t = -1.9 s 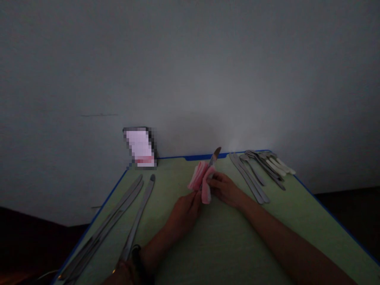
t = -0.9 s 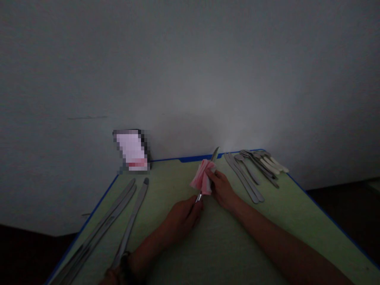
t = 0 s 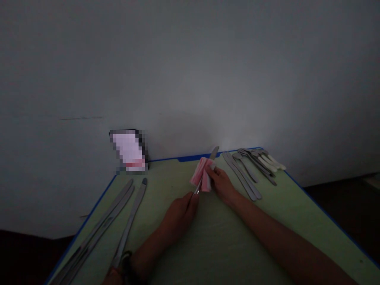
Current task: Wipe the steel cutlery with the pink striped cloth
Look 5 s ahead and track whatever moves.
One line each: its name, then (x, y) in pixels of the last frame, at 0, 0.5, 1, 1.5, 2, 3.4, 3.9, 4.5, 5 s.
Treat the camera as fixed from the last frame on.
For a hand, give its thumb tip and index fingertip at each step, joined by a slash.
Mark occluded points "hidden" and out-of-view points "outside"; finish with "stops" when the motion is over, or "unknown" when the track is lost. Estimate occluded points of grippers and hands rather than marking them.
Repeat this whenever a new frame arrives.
steel table knife: (199, 185) (204, 195) (201, 191) (202, 196) (198, 195) (201, 199) (203, 202) (204, 194) (200, 190)
pink striped cloth: (202, 174) (212, 168) (203, 175) (206, 172) (204, 178) (208, 170) (207, 172) (211, 170) (203, 171)
left hand: (198, 196)/(197, 208) (204, 206)/(199, 219) (203, 204)/(198, 215) (203, 208)/(197, 220) (198, 198)/(194, 219) (203, 213)/(193, 230) (206, 218)/(196, 231) (206, 204)/(200, 218) (202, 199)/(200, 209)
right hand: (207, 168)/(204, 174) (217, 160)/(214, 166) (206, 170)/(203, 172) (209, 167)/(207, 171) (205, 173)/(204, 175) (213, 162)/(209, 167) (212, 163)/(207, 168) (219, 159)/(214, 159) (212, 163)/(205, 166)

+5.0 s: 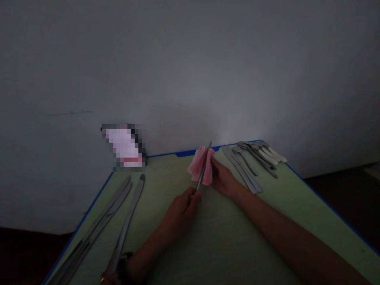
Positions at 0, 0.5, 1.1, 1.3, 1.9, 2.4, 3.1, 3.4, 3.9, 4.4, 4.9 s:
steel table knife: (199, 184) (198, 185) (200, 189) (201, 192) (200, 197) (198, 190) stops
pink striped cloth: (201, 165) (198, 173) (203, 168) (207, 166) (209, 166) (200, 170) (200, 171) (200, 172) (198, 174) (199, 172) (202, 169)
left hand: (201, 193)/(199, 204) (199, 195)/(198, 197) (200, 200)/(198, 202) (201, 202)/(198, 203) (201, 207)/(197, 205) (199, 202)/(197, 202) (198, 203)/(197, 201) (198, 203)/(196, 202) (197, 203)/(195, 203) (197, 204)/(196, 205) (198, 206)/(196, 208)
right hand: (210, 157)/(203, 160) (203, 167)/(200, 169) (211, 159)/(207, 164) (215, 156)/(210, 158) (216, 155)/(210, 155) (210, 159)/(202, 169) (208, 160)/(201, 170) (208, 160)/(202, 171) (205, 162)/(199, 170) (207, 160)/(200, 167) (211, 156)/(202, 161)

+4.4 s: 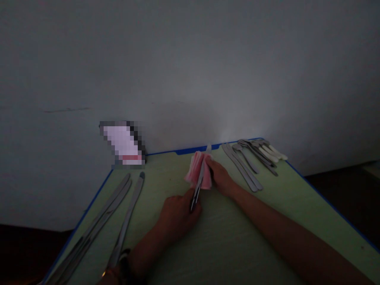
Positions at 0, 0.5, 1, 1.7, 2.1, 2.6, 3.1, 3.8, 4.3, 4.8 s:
steel table knife: (198, 188) (199, 189) (197, 189) (202, 194) (197, 178) (204, 181) (201, 173) (202, 175) (198, 172) (203, 181)
pink striped cloth: (199, 170) (202, 166) (197, 176) (211, 164) (201, 166) (207, 161) (198, 169) (204, 161) (196, 168) (204, 163)
left hand: (197, 202)/(196, 202) (198, 204)/(196, 206) (199, 204)/(196, 206) (200, 207)/(198, 208) (196, 191)/(200, 192) (199, 195)/(203, 201) (199, 193)/(200, 204) (198, 189)/(197, 203) (196, 188)/(194, 199) (201, 200)/(196, 209)
right hand: (207, 158)/(200, 165) (211, 154)/(202, 159) (200, 163)/(195, 173) (221, 152)/(212, 151) (210, 156)/(204, 157) (215, 151)/(210, 151) (206, 162)/(200, 160) (215, 151)/(207, 152) (207, 159)/(197, 160) (215, 153)/(204, 152)

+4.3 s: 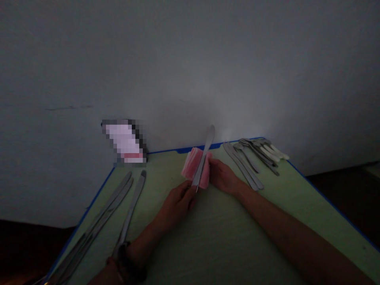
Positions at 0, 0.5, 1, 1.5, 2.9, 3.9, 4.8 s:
steel table knife: (199, 170) (204, 180) (201, 176) (202, 181) (203, 182) (202, 187) (198, 184)
pink striped cloth: (197, 167) (205, 162) (199, 169) (205, 163) (205, 165) (205, 165) (202, 166)
left hand: (197, 186)/(195, 197) (202, 198)/(197, 208) (199, 195)/(198, 203) (198, 203)/(205, 194) (201, 195)/(202, 190) (202, 195)/(203, 194) (200, 190)/(201, 193)
right hand: (208, 158)/(198, 159) (216, 152)/(205, 151) (206, 158)/(200, 161) (215, 152)/(207, 151) (214, 154)/(207, 154) stops

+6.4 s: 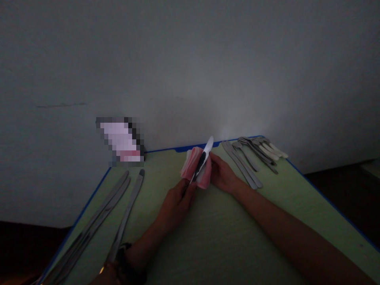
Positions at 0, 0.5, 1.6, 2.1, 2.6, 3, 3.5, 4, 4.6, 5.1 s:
steel table knife: (195, 173) (194, 174) (196, 176) (195, 176) (195, 176) (195, 176) (195, 176) (195, 176) (186, 174) (193, 177)
left hand: (197, 184)/(195, 193) (195, 183)/(194, 192) (197, 185)/(194, 199) (196, 185)/(194, 199) (197, 185)/(194, 200) (196, 185)/(194, 200) (196, 186)/(194, 201) (197, 185)/(194, 200) (191, 179)/(192, 191) (196, 185)/(196, 191)
right hand: (209, 154)/(203, 156) (209, 155)/(203, 156) (209, 157)/(205, 159) (209, 158)/(205, 159) (208, 161)/(204, 159) (206, 159)/(203, 159) (205, 160)/(200, 160) (205, 159)/(202, 160) (207, 157)/(199, 160) (203, 161)/(198, 161)

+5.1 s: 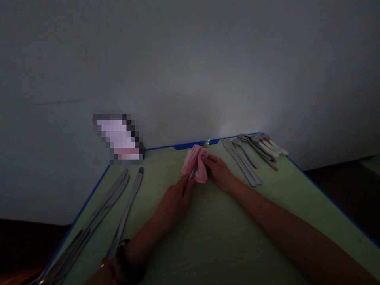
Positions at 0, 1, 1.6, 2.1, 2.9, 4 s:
steel table knife: (192, 175) (190, 178) (193, 178) (187, 170) (200, 173) (212, 158)
pink striped cloth: (195, 163) (196, 165) (198, 162) (214, 155) (177, 168) (177, 168)
left hand: (195, 182)/(196, 188) (190, 185)/(191, 196) (194, 184)/(194, 199) (183, 182)/(174, 200) (199, 183)/(203, 186) (198, 192)/(203, 182)
right hand: (201, 159)/(197, 158) (197, 162)/(196, 164) (203, 156)/(201, 160) (218, 146)/(213, 150) (198, 160)/(196, 169) (213, 163)/(210, 157)

